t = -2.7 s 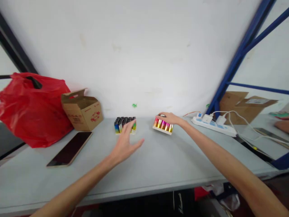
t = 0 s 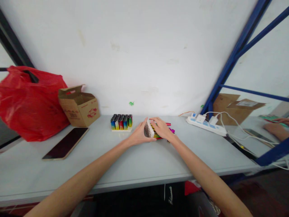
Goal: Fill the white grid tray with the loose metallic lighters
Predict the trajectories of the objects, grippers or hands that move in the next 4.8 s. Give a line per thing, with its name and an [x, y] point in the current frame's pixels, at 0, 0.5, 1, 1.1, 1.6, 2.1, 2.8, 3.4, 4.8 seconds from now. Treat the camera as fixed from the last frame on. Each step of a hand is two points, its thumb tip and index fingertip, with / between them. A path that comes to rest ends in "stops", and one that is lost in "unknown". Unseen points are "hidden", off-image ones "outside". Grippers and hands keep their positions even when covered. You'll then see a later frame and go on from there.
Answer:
white grid tray: [149, 129] [147, 130] [148, 129] [147, 129] [141, 126] [145, 119] [150, 119] [149, 120] [146, 141]
bunch of metallic lighters: [158, 131] [158, 137] [163, 139] [162, 140] [161, 140] [162, 140] [163, 137] [163, 138] [168, 130]
left hand: [155, 140]/[148, 118] [152, 141]/[147, 118] [154, 141]/[150, 118] [153, 141]/[150, 118] [148, 136]/[145, 116] [153, 122]/[145, 113] [145, 121]/[147, 120] [146, 125]/[146, 121] [143, 150]/[146, 138]
right hand: [153, 121]/[150, 120] [156, 124]/[156, 127] [151, 126]/[149, 125] [149, 129]/[148, 129] [149, 126]/[148, 123] [157, 124]/[156, 125] [167, 122]/[163, 121] [159, 124]/[158, 121] [163, 164]/[160, 161]

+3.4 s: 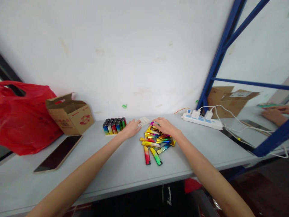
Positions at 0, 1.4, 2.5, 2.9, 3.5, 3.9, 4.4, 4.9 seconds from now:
white grid tray: [144, 121] [140, 144] [139, 146] [143, 145] [138, 143] [141, 141] stops
bunch of metallic lighters: [158, 139] [151, 134] stops
gold metallic lighter: hidden [146, 155] [148, 140] [144, 135] [138, 121] [142, 125] [138, 128] [130, 133]
left hand: [140, 127]/[141, 122] [137, 153]/[139, 140] [134, 155]/[132, 143] [139, 155]/[136, 142] [131, 153]/[129, 142] [136, 150]/[134, 139] stops
right hand: [153, 124]/[152, 122] [154, 166]/[152, 163] [157, 142]/[158, 139] [153, 140]/[154, 136] [140, 119]/[141, 123] [142, 122]/[147, 130] [138, 125]/[145, 132] [134, 129]/[139, 134]

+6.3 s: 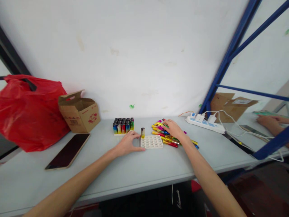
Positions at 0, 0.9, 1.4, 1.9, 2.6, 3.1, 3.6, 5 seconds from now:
green-gold metallic lighter: hidden [159, 123] [154, 127] [146, 134] [142, 133] stops
blue-gold metallic lighter: hidden hidden hidden hidden hidden [162, 125] [157, 127] [146, 134]
right hand: [162, 126]/[161, 125] [154, 121]/[156, 127] [150, 125]/[153, 131] [143, 134]/[148, 136] [154, 128]/[155, 131] [162, 127]/[161, 127] [155, 122]/[155, 126] [143, 133]/[147, 137]

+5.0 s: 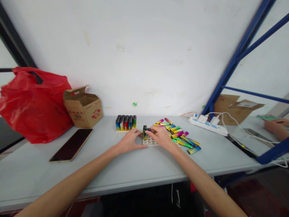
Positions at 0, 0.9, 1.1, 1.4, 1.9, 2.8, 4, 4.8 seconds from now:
green-gold metallic lighter: hidden [164, 121] [164, 119] [162, 117] [159, 122] [156, 134] [149, 135] [149, 135]
right hand: [145, 131]/[149, 135] [165, 125]/[163, 124] [162, 121]/[162, 120] [161, 117]/[161, 116] [156, 117]/[156, 126] [146, 131]/[151, 133] [161, 123]/[158, 122] [159, 116]/[159, 122]

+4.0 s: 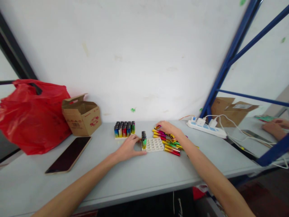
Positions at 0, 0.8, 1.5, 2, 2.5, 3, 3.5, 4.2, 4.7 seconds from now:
magenta-gold metallic lighter: [158, 127] [160, 126] [155, 134] [150, 143] [146, 147] [142, 147] stops
red-gold metallic lighter: [167, 126] [167, 126] [167, 126] [167, 126] [167, 126] [166, 124] [165, 124] [161, 122] [160, 126]
right hand: [160, 127]/[157, 127] [157, 121]/[157, 127] unknown

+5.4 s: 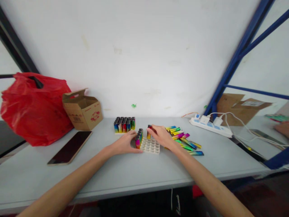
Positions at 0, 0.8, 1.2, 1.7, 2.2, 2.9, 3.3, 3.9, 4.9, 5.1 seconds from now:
magenta-gold metallic lighter: hidden [157, 127] [158, 123] [159, 124] [160, 124] [153, 133] [147, 135] stops
magenta-gold metallic lighter: hidden hidden hidden hidden hidden hidden [166, 134] [160, 130] [159, 123] [160, 127]
right hand: [147, 129]/[151, 135] [158, 126]/[156, 123] [160, 124]/[157, 123] [158, 119]/[158, 120] [154, 122]/[158, 130] [148, 130]/[152, 136] [144, 138]/[146, 137] [159, 131]/[159, 130] [155, 121]/[156, 128] [153, 124]/[159, 132]

